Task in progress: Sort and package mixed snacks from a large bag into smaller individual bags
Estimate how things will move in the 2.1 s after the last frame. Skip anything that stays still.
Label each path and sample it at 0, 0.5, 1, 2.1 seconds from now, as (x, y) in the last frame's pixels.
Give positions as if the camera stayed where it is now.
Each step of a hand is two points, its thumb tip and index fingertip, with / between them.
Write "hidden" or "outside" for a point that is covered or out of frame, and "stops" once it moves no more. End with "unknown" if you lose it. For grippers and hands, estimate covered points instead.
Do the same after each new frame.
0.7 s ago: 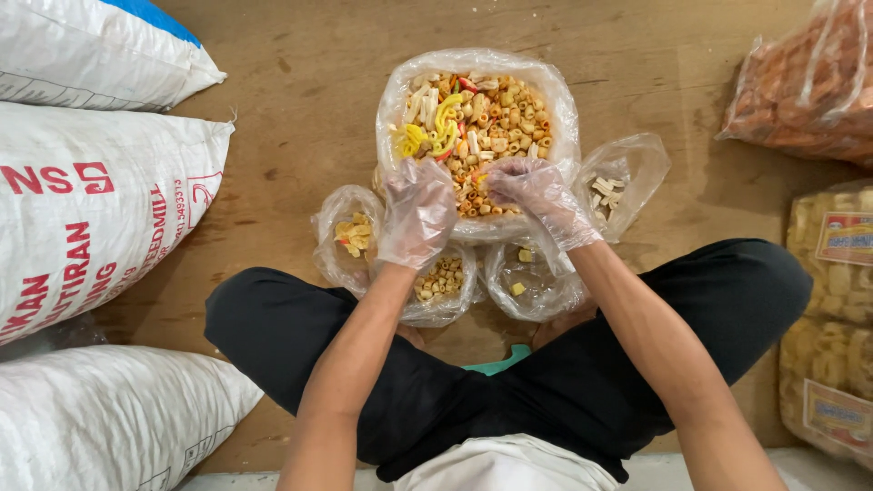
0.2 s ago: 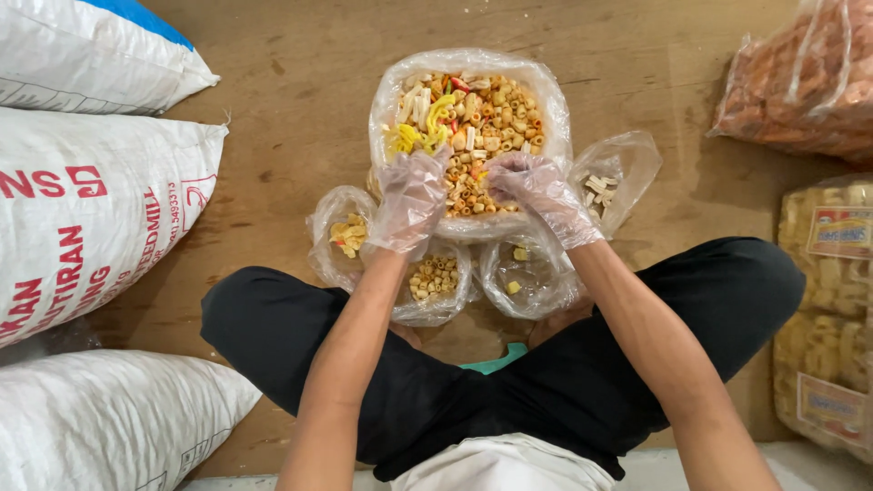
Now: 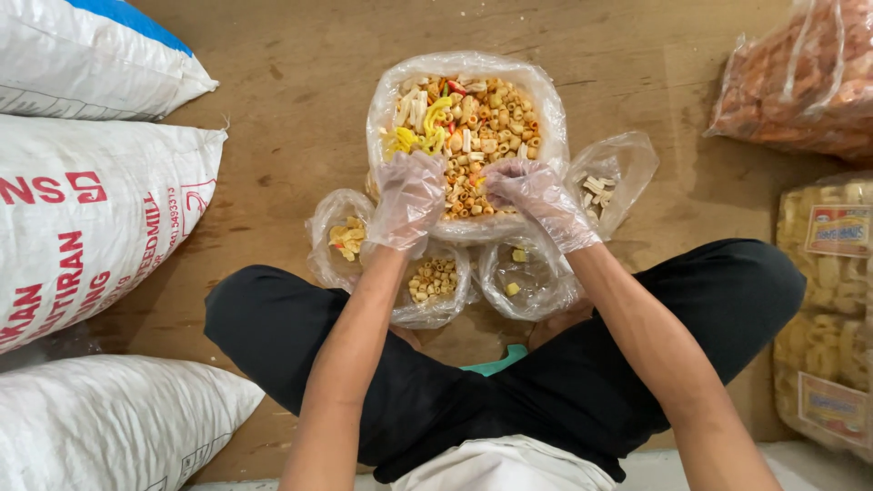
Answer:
red-orange snack piece: hidden (447, 168) (454, 184) (452, 197)
small yellow snack piece: (479, 180) (473, 180) (464, 200) (465, 194)
left hand: (457, 160)/(460, 159) (456, 177)/(453, 168) (461, 188)/(460, 177) (473, 208)/(463, 184)
right hand: (486, 179)/(486, 174) (476, 184)/(479, 171) (468, 214)/(468, 205) (463, 201)/(465, 177)

